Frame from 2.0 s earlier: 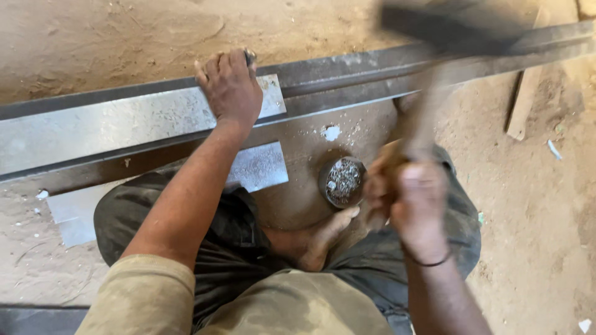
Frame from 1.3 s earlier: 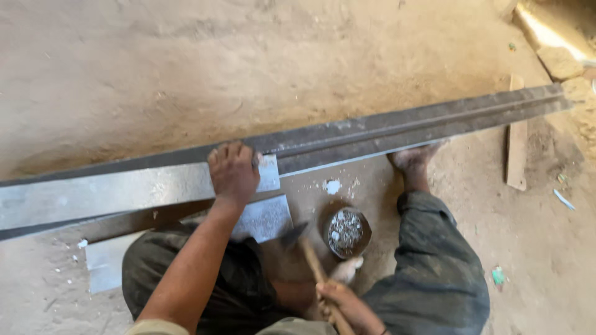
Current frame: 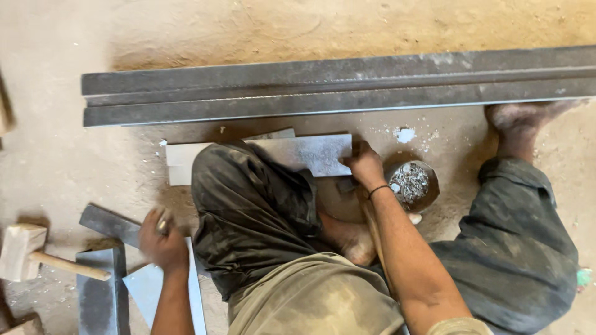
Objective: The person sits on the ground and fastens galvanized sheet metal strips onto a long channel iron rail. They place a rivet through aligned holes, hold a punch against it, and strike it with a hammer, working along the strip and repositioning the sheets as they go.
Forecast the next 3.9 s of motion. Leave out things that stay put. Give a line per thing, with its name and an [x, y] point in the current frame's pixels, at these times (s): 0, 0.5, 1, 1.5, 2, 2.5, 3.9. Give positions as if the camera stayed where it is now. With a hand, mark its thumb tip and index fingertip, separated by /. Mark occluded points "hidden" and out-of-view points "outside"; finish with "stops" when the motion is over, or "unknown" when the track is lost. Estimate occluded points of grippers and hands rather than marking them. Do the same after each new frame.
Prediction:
wooden-handled hammer: [367, 219] [367, 219] [367, 219] [374, 219] [390, 167] [374, 96] [361, 112]
steel punch: [164, 224] [301, 133] [178, 38] [191, 121] [318, 75] [315, 73] [314, 70]
long galvanized strip: [263, 155] [293, 147] outside [235, 93] [233, 85] [234, 80] [232, 85]
left hand: [170, 209]/[162, 206] [309, 135]/[308, 115] [212, 17]/[203, 18] [212, 115]/[199, 126] [323, 76]/[324, 63] [319, 69]/[321, 56] [321, 64]/[320, 56]
right hand: [337, 155]/[349, 141] [375, 125]/[375, 120] [475, 184]/[493, 171] [368, 223]/[380, 221] [382, 190]/[385, 176] [371, 113]/[370, 121] [354, 126]/[358, 130]

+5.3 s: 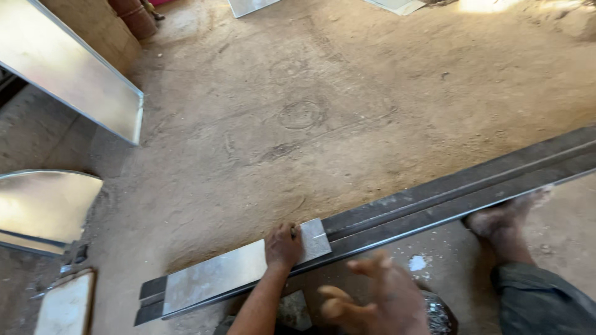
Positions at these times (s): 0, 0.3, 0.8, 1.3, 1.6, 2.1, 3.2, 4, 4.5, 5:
right hand: [333, 300]/[368, 255] [507, 208]/[556, 131] [402, 208]/[399, 176] [396, 221]/[382, 160] [399, 216]/[355, 170] [495, 217]/[391, 169] [413, 303]/[413, 299] [412, 301]/[411, 299] [411, 304]/[414, 293] [408, 282]/[407, 275]

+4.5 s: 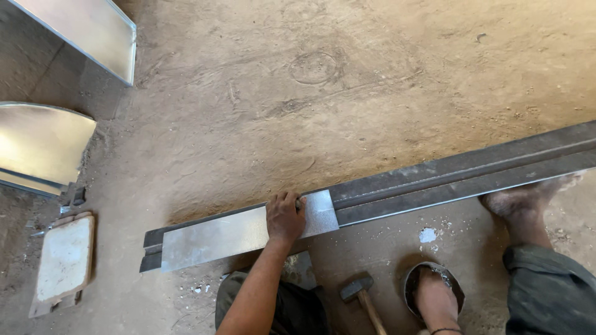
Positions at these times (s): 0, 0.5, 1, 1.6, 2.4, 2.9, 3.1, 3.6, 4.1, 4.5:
wooden-handled hammer: [369, 309] [369, 309] [369, 309] [369, 309] [369, 309] [391, 300] [416, 222] [368, 235] [365, 229] [384, 333]
steel punch: [299, 204] [298, 205] [300, 205] [298, 200] [321, 187] [334, 191] [335, 191] [333, 190] [324, 177] [336, 199]
left hand: [305, 197]/[299, 194] [304, 199]/[297, 195] [310, 203]/[302, 206] [310, 199]/[304, 203] [331, 188]/[330, 184] [340, 197]/[338, 191] [341, 198]/[339, 191] [334, 193]/[335, 186] [320, 186]/[316, 184] [337, 202]/[334, 195]
right hand: [418, 279]/[422, 268] [420, 259]/[420, 252] [348, 204]/[346, 202] [337, 215]/[344, 220] [366, 230]/[378, 239] [387, 329]/[393, 317] [427, 265]/[416, 256] [377, 247]/[380, 260] [367, 236]/[376, 249] [384, 333]/outside

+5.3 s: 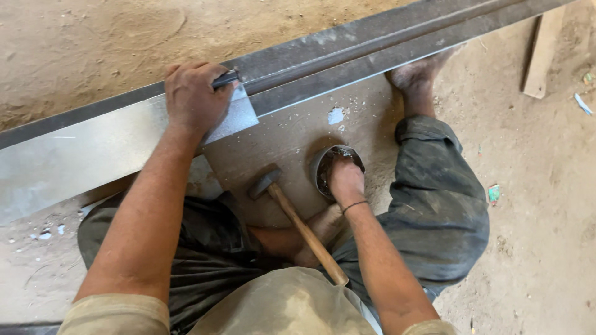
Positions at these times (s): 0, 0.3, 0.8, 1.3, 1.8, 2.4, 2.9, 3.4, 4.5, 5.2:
wooden-handled hammer: [296, 221] [296, 221] [296, 221] [296, 221] [296, 221] [296, 202] [313, 118] [303, 137] [306, 207] [279, 202]
steel punch: [224, 80] [225, 77] [226, 75] [235, 65] [233, 57] [213, 68] [222, 68] [249, 87] [219, 52] [122, 88]
long galvanized strip: [112, 149] [93, 153] [82, 151] [99, 141] [99, 135] [88, 142] [81, 150] [89, 151] [99, 148] [85, 140]
left hand: [233, 79]/[228, 78] [231, 80]/[228, 77] [231, 82]/[224, 71] [235, 70]/[229, 65] [237, 57]/[228, 53] [230, 71]/[226, 64] [235, 77]/[232, 70] [260, 100]/[252, 92] [219, 64]/[207, 54] [139, 88]/[123, 95]
right hand: [332, 161]/[335, 158] [330, 154]/[335, 152] [257, 98]/[257, 98] [262, 112]/[265, 116] [267, 106]/[266, 116] [290, 218]/[298, 207] [315, 138]/[311, 146] [327, 162]/[331, 171] [307, 218]/[309, 227] [250, 202]/[257, 186]

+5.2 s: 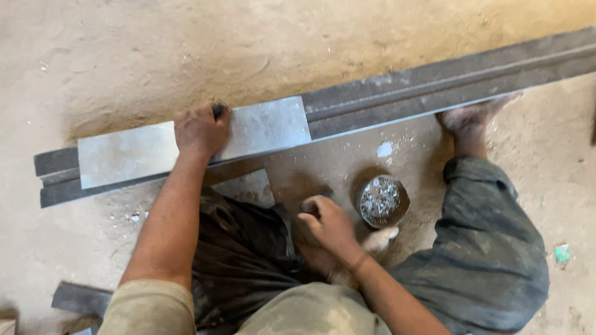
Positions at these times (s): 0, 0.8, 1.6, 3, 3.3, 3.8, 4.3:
wooden-handled hammer: [315, 216] [315, 216] [315, 216] [371, 136] [338, 128] [339, 140] [367, 202]
steel punch: [219, 110] [211, 100] [216, 250] [254, 97] [256, 96] [255, 96] [184, 62]
long galvanized strip: [194, 141] [175, 140] [281, 254] [253, 273] stops
short rust-spotted metal sheet: [244, 189] [325, 173] [374, 157] [249, 119] [248, 119] [245, 120] [229, 65]
left hand: [231, 110]/[218, 115] [223, 96]/[213, 101] [230, 233]/[221, 231] [257, 98]/[253, 96] [257, 98]/[253, 97] [256, 99]/[252, 96] [206, 56]/[203, 67]
right hand: [301, 215]/[309, 202] [378, 156]/[377, 154] [437, 173]/[432, 170] [366, 172]/[359, 171] [343, 142]/[345, 152] [346, 150]/[353, 160] [371, 201]/[370, 205]

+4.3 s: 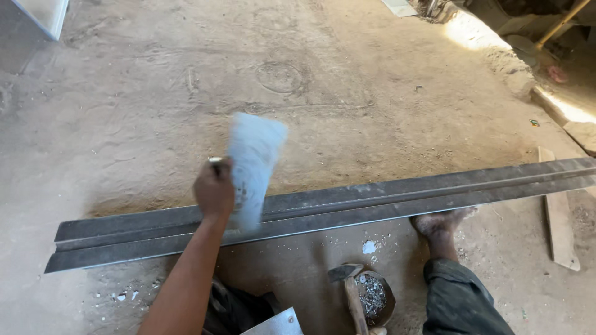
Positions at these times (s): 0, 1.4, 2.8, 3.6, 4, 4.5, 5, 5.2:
wooden-handled hammer: [354, 302] [348, 223] [317, 231] [332, 221] [322, 220] [325, 248] [321, 303] [317, 303]
steel punch: [216, 167] [267, 197] [266, 195] [266, 201] [267, 213] [266, 205] [276, 202] [296, 216]
short rust-spotted metal sheet: [251, 172] [254, 209] [252, 209] [254, 211] [254, 220] [253, 217] [259, 225] [289, 240]
left hand: [233, 164]/[228, 171] [271, 195]/[268, 187] [267, 192]/[266, 185] [270, 198]/[272, 189] [274, 211]/[277, 201] [272, 203]/[265, 194] [284, 199]/[274, 201] [298, 208]/[289, 211]
right hand: [358, 302]/[357, 307] [343, 247]/[342, 253] [320, 241]/[323, 255] [337, 236]/[338, 252] [326, 230]/[328, 245] [327, 264]/[329, 276] [341, 281]/[344, 278] [367, 261]/[361, 250]

